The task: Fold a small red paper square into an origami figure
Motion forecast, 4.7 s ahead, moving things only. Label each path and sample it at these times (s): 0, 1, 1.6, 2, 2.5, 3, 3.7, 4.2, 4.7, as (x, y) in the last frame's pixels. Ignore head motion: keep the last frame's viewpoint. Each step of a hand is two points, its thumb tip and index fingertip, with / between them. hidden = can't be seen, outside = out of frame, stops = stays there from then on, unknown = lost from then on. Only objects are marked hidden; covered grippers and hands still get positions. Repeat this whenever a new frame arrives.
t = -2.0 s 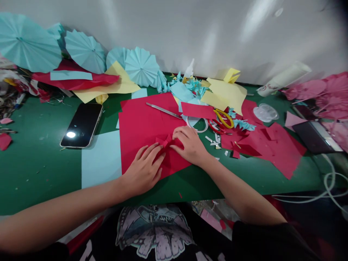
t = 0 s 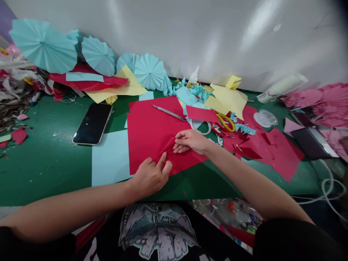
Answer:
left hand: (167, 169)/(167, 164) (164, 168)/(165, 163) (163, 166)/(165, 158) (164, 165)/(165, 156) (164, 168)/(164, 165) (164, 169)/(164, 167) (165, 171)/(166, 170) (166, 172)/(166, 169) (167, 170)/(167, 166)
right hand: (174, 142)/(176, 140) (171, 142)/(175, 143) (173, 144)/(176, 145) stops

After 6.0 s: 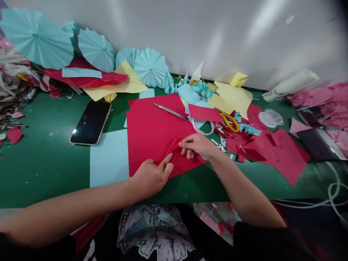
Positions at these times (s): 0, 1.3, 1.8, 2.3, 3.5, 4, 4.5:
left hand: (163, 170)/(165, 170) (165, 169)/(163, 169) (165, 170)/(161, 172) (161, 158)/(161, 156) (167, 170)/(167, 161) (169, 176)/(164, 173) (169, 177)/(164, 175)

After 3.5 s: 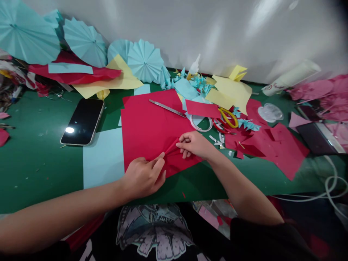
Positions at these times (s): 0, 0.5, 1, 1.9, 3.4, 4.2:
left hand: (164, 169)/(163, 159) (166, 175)/(161, 172) (167, 176)/(161, 174) (168, 174)/(168, 169) (161, 168)/(162, 168) (163, 162)/(166, 152)

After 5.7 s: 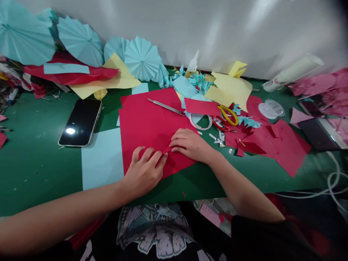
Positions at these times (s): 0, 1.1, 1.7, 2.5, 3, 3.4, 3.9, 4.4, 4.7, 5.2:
left hand: (162, 164)/(167, 154) (163, 167)/(169, 159) (164, 170)/(169, 160) (164, 174)/(175, 164) (161, 163)/(165, 154) (162, 163)/(164, 157) (161, 160)/(161, 161) (160, 161)/(164, 155) (160, 159)/(163, 152) (159, 157)/(161, 150)
right hand: (171, 148)/(170, 148) (169, 143)/(170, 147) (169, 142)/(174, 143) (176, 137)/(178, 137) (176, 137)/(178, 138) (176, 136)/(178, 138) (177, 139)/(171, 146) (172, 148)/(172, 146) (173, 148)/(175, 149) (175, 145)/(168, 149)

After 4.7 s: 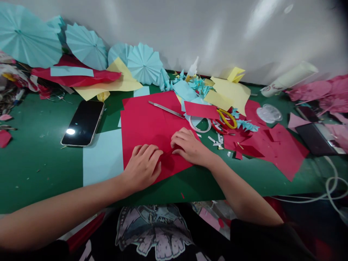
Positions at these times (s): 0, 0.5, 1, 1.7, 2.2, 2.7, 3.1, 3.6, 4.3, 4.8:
small folded red origami paper: (167, 151) (165, 154) (166, 155) (166, 149) (171, 143) (172, 141) (172, 138) (170, 130) (170, 128) (168, 135)
left hand: (159, 161)/(163, 153) (159, 158)/(161, 151) (160, 155)/(160, 154) (158, 148)/(157, 145) (161, 152)/(159, 147) (160, 151)/(158, 144) (164, 146)/(162, 143) (162, 139)/(165, 135) (168, 142)/(162, 127) (166, 140)/(162, 127)
right hand: (172, 149)/(174, 150) (174, 147)/(168, 150) (171, 151)/(172, 153) (173, 148)/(172, 149) (168, 146)/(172, 133) (168, 142)/(173, 132) (170, 136)/(172, 131) (168, 135)/(169, 135) (171, 134)/(170, 140) (169, 141)/(169, 143)

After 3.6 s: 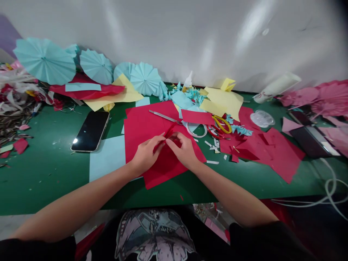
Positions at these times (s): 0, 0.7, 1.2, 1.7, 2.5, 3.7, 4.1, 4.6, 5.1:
small folded red origami paper: (169, 135) (168, 134) (167, 140) (166, 151) (166, 154) (168, 143) (167, 148) (168, 150) (170, 145)
left hand: (161, 144)/(164, 140) (167, 146)/(161, 133) (164, 144)/(161, 133) (162, 146)/(162, 149) (161, 148)/(160, 153) (162, 156)/(163, 153) (161, 165)/(162, 158) (158, 168)/(163, 164) (161, 171)/(162, 163)
right hand: (166, 140)/(168, 140) (170, 139)/(169, 144) (167, 145)/(168, 148) (169, 147)/(167, 146) (170, 148)/(164, 148) (167, 147)/(172, 140) (166, 156)/(171, 145) (169, 153)/(172, 146) (169, 150)/(173, 148)

